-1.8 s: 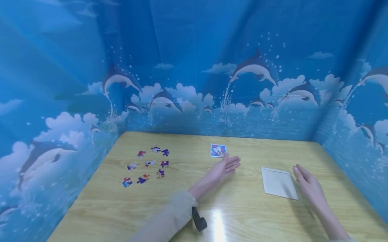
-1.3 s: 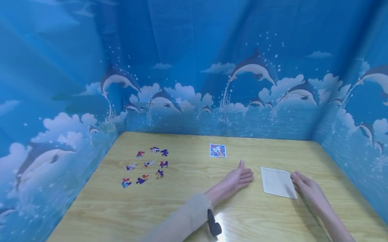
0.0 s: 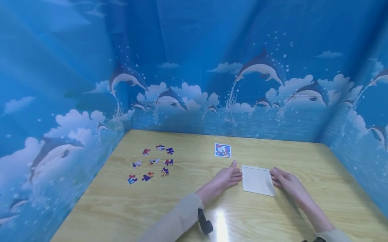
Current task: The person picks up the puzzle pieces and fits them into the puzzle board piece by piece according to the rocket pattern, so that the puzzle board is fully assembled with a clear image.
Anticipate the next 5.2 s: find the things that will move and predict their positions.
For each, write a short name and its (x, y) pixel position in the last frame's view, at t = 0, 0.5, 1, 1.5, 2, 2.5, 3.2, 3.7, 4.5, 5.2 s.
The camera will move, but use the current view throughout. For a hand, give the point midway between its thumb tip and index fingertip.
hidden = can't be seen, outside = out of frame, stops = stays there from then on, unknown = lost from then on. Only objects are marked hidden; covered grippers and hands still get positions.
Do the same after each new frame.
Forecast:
white square puzzle board: (258, 181) (248, 178) (238, 177) (227, 176) (222, 176) stops
left hand: (237, 167) (227, 166) (217, 165) (207, 164) (201, 164) (200, 163) (196, 160) (161, 142) (146, 151) (145, 152)
right hand: (274, 170) (263, 168) (253, 167) (243, 167) (237, 166) (237, 164) (232, 176) (232, 177) unknown

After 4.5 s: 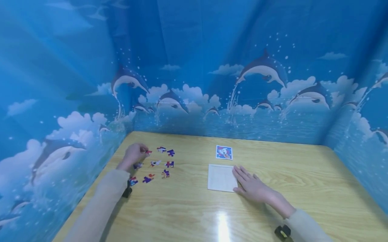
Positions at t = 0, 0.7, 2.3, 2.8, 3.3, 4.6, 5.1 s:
red corner puzzle piece: (148, 153) (147, 153) (183, 151) (196, 158) (209, 165) (215, 168) (215, 168)
left hand: (147, 152) (146, 154) (182, 148) (195, 156) (208, 163) (215, 167) (215, 169)

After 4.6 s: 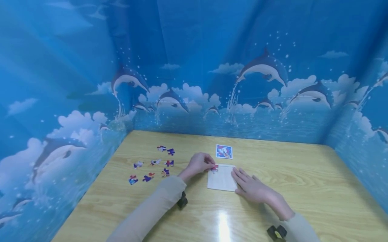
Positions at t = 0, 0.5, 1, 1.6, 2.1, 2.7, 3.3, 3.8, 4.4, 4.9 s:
white and navy edge puzzle piece: (161, 148) (161, 148) (161, 148) (161, 148) (161, 148) (162, 148) (162, 148) (160, 149) (165, 146) (176, 144)
left hand: (214, 166) (215, 169) (214, 164) (188, 147) (163, 139) (159, 146) (160, 148) (158, 149) (162, 145) (172, 143)

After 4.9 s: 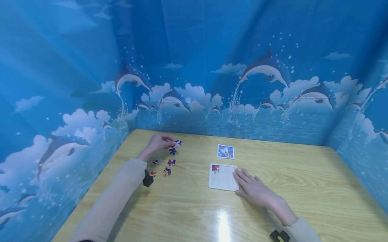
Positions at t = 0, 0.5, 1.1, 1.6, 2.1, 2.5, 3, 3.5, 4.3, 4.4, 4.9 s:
white and navy edge puzzle piece: (178, 143) (197, 146) (220, 158) (224, 167) stops
left hand: (174, 142) (194, 144) (216, 157) (222, 165) (223, 166) (222, 166) (223, 167) (223, 168) (216, 157) (213, 155) (190, 141)

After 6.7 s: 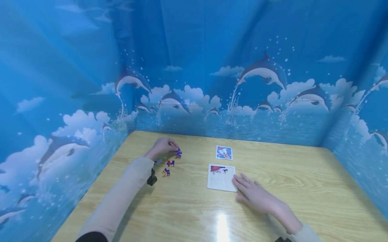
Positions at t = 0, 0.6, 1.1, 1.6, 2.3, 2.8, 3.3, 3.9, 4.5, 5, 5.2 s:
dark blue corner puzzle piece: (178, 153) (212, 153) (228, 162) (230, 170) stops
left hand: (178, 149) (210, 149) (228, 158) (232, 165) (232, 168) (231, 164) (220, 154) (186, 147) (151, 152) (136, 164) (136, 166)

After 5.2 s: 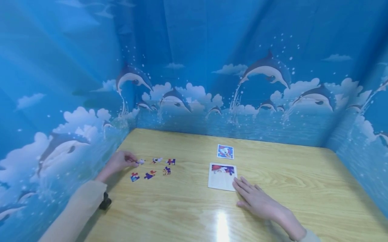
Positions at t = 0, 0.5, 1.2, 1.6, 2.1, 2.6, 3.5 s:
pale lavender and blue puzzle piece: (140, 162) (147, 156) (175, 153) (193, 157) (211, 169) (216, 174) (216, 175)
left hand: (137, 164) (143, 156) (172, 152) (189, 156) (207, 166) (213, 172) (213, 167)

